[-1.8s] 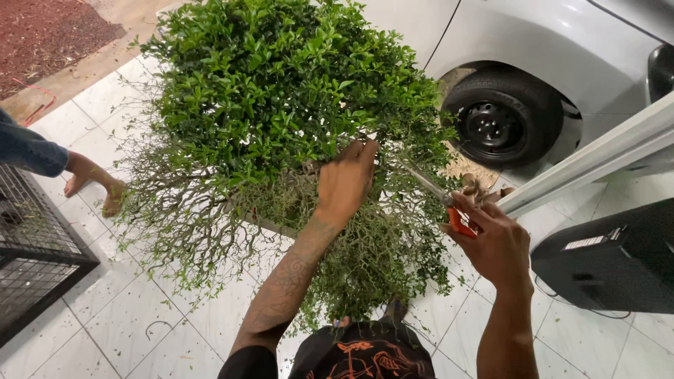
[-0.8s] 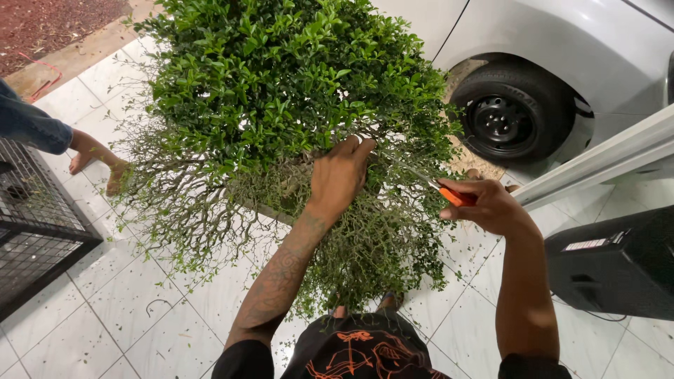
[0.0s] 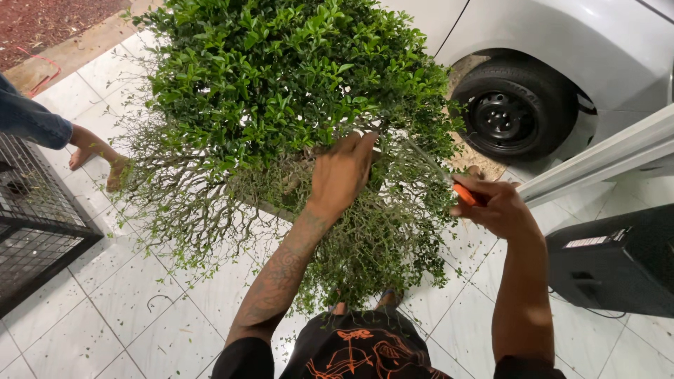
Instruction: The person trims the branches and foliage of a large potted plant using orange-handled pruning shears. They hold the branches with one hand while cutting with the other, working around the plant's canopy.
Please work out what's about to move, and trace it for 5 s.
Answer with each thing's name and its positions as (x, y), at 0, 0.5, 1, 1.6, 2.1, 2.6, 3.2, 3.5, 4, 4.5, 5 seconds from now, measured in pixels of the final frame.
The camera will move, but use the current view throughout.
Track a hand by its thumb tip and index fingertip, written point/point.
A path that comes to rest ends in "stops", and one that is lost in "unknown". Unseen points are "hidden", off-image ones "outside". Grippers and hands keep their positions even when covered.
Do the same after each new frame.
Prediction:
orange-handled pruning shears: (451, 182) (438, 195) (416, 191) (408, 184) (417, 191) (410, 182) (417, 185) (412, 185) (419, 183) (431, 188) (412, 184)
left hand: (368, 153)/(376, 139) (361, 189)/(360, 168) (352, 184)/(360, 173) (352, 184)/(362, 170) (351, 183)/(360, 173) (351, 182)/(360, 173) (357, 183)/(358, 179) (355, 183)/(358, 180) (355, 182)/(356, 178) (353, 174)/(346, 161) (353, 176)/(346, 170)
right hand: (452, 213)/(451, 177) (436, 222)/(442, 186) (425, 219)/(416, 181) (418, 208)/(417, 176) (423, 210)/(420, 180) (422, 203)/(411, 171) (429, 199)/(420, 179) (421, 208)/(414, 178) (424, 209)/(418, 175) (435, 214)/(435, 179) (420, 207)/(414, 179)

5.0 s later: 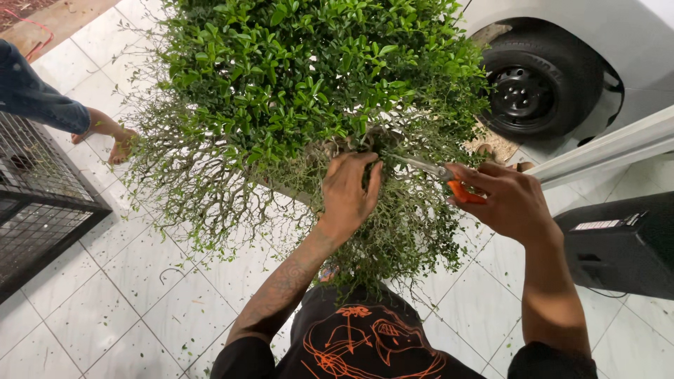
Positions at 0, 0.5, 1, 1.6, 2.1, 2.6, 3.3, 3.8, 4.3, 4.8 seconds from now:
orange-handled pruning shears: (444, 174) (457, 170) (441, 164) (453, 159) (455, 154) (454, 158) (446, 164) stops
left hand: (382, 165)/(376, 158) (386, 174)/(387, 173) stops
right hand: (452, 197)/(447, 168) (469, 197)/(464, 160) (456, 185)/(442, 153) (467, 178)/(452, 154) (478, 173)/(457, 146) (468, 187)/(456, 150) (459, 187)/(448, 155) (457, 192)/(447, 156) (457, 188)/(448, 159) (452, 190)/(443, 161)

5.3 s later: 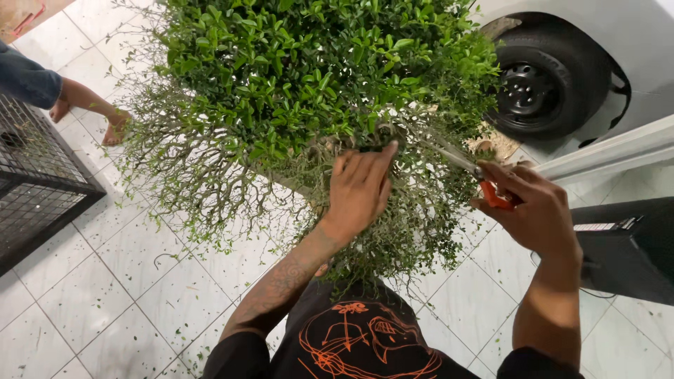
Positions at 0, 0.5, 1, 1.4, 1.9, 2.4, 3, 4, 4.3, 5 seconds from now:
orange-handled pruning shears: (477, 173) (455, 206) (440, 208) (441, 208) (442, 207) (452, 202) (450, 199) (447, 198) (449, 194) (439, 190)
left hand: (391, 174)/(393, 146) (408, 165)/(406, 154) (405, 167)/(404, 165) (404, 167)/(404, 164) (402, 169)/(401, 165) (400, 171)/(402, 166) stops
right hand: (473, 204)/(484, 162) (449, 239)/(458, 205) (439, 239)/(438, 210) (440, 238)/(439, 209) (440, 237)/(442, 206) (448, 228)/(451, 192) (449, 225)/(452, 191) (442, 225)/(448, 190) (448, 220)/(451, 185) (433, 219)/(439, 182)

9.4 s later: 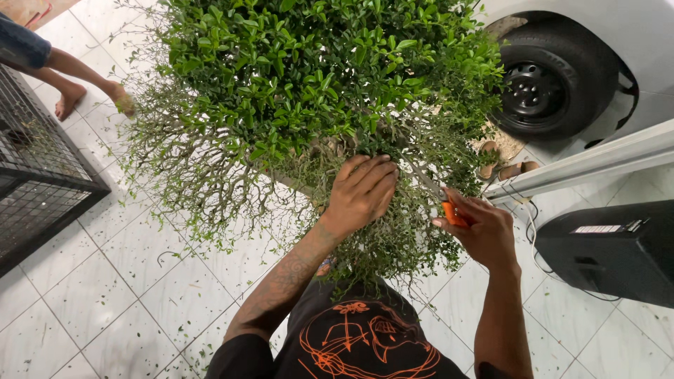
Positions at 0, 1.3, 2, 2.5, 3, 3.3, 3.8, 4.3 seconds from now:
right hand: (435, 223)/(443, 191) (452, 222)/(451, 188) (438, 216)/(438, 180) (452, 220)/(452, 187) (442, 217)/(441, 181) (442, 218)/(444, 183) (450, 211)/(449, 182) (452, 207)/(446, 177)

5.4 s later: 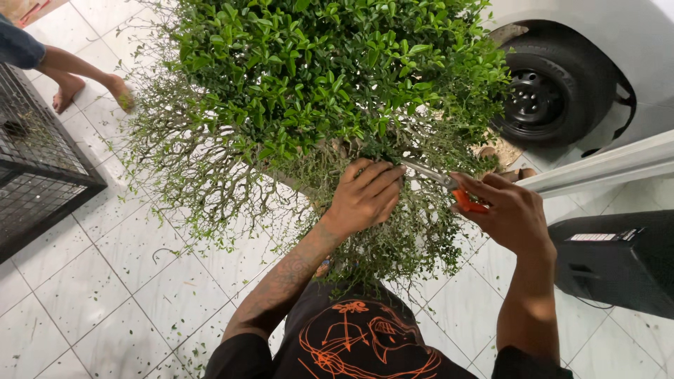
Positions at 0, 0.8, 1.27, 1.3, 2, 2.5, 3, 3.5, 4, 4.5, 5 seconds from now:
orange-handled pruning shears: (452, 184) (461, 183) (472, 196) (472, 199) (450, 229) (450, 224) (451, 223) (448, 218) (463, 211) (461, 202) (488, 180)
left hand: (399, 184)/(401, 181) (406, 187)/(404, 181) (407, 177)/(396, 154) (408, 177)/(398, 153) (406, 170)/(406, 170) (404, 171)/(402, 173) (404, 173)/(400, 167) (402, 172)/(400, 166) (403, 171)/(401, 163) (404, 171)/(404, 164) (404, 180)/(399, 170)
right hand: (456, 207)/(454, 174) (460, 208)/(466, 172) (458, 231)/(469, 193) (458, 235)/(465, 198) (450, 257)/(441, 236) (449, 251)/(445, 223) (453, 251)/(448, 222) (452, 246)/(448, 214) (462, 242)/(461, 206) (470, 232)/(462, 196) (498, 197)/(510, 154)

